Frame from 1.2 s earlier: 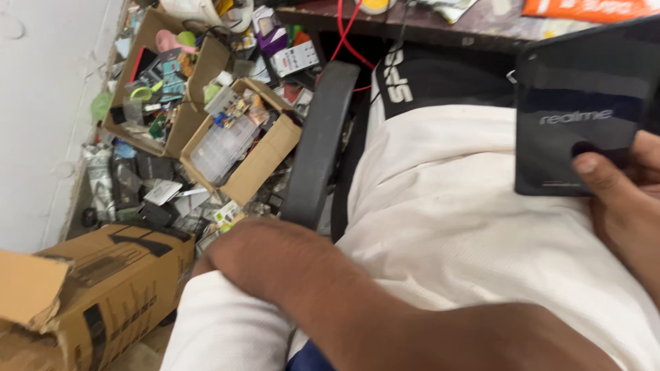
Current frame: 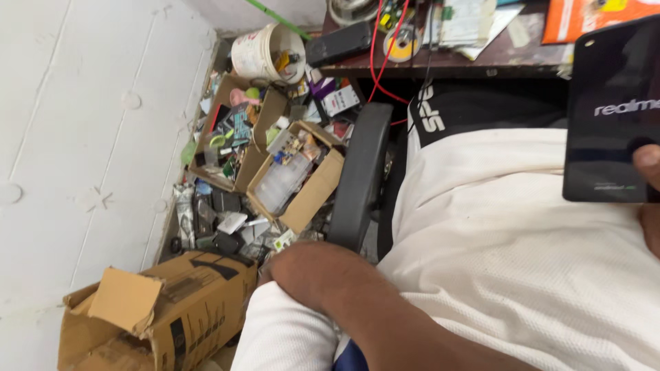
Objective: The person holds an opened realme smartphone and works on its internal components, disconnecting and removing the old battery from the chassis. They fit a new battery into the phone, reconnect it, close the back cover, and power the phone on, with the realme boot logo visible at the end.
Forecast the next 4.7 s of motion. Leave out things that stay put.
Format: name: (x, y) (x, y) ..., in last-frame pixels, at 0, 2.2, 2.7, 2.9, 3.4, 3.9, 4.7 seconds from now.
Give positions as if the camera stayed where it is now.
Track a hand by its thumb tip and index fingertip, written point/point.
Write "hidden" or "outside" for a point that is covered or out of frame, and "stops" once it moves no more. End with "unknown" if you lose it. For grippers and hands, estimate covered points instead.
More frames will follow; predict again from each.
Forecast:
black realme smartphone: (621, 111) (616, 120) (609, 115) (610, 114) (612, 114) (607, 115) (638, 108)
right hand: (601, 155)/(596, 146) (599, 162)/(598, 157) (634, 163)/(633, 135) (634, 159)/(633, 132) (634, 157)/(633, 131) (629, 159)/(629, 130) (648, 146)/(630, 130)

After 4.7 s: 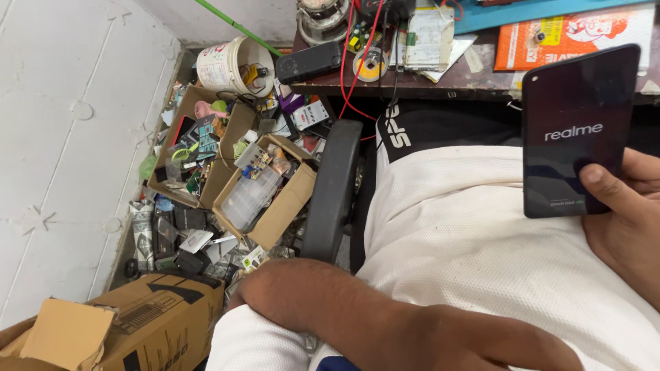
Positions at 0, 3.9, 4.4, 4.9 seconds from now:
black realme smartphone: (575, 132) (560, 129) (549, 128) (502, 124)
left hand: outside outside (546, 155)/(550, 129) (503, 124)/(526, 123)
right hand: (585, 166)/(570, 151) (581, 170)/(580, 145) (560, 176)/(559, 147) (571, 141)/(546, 139)

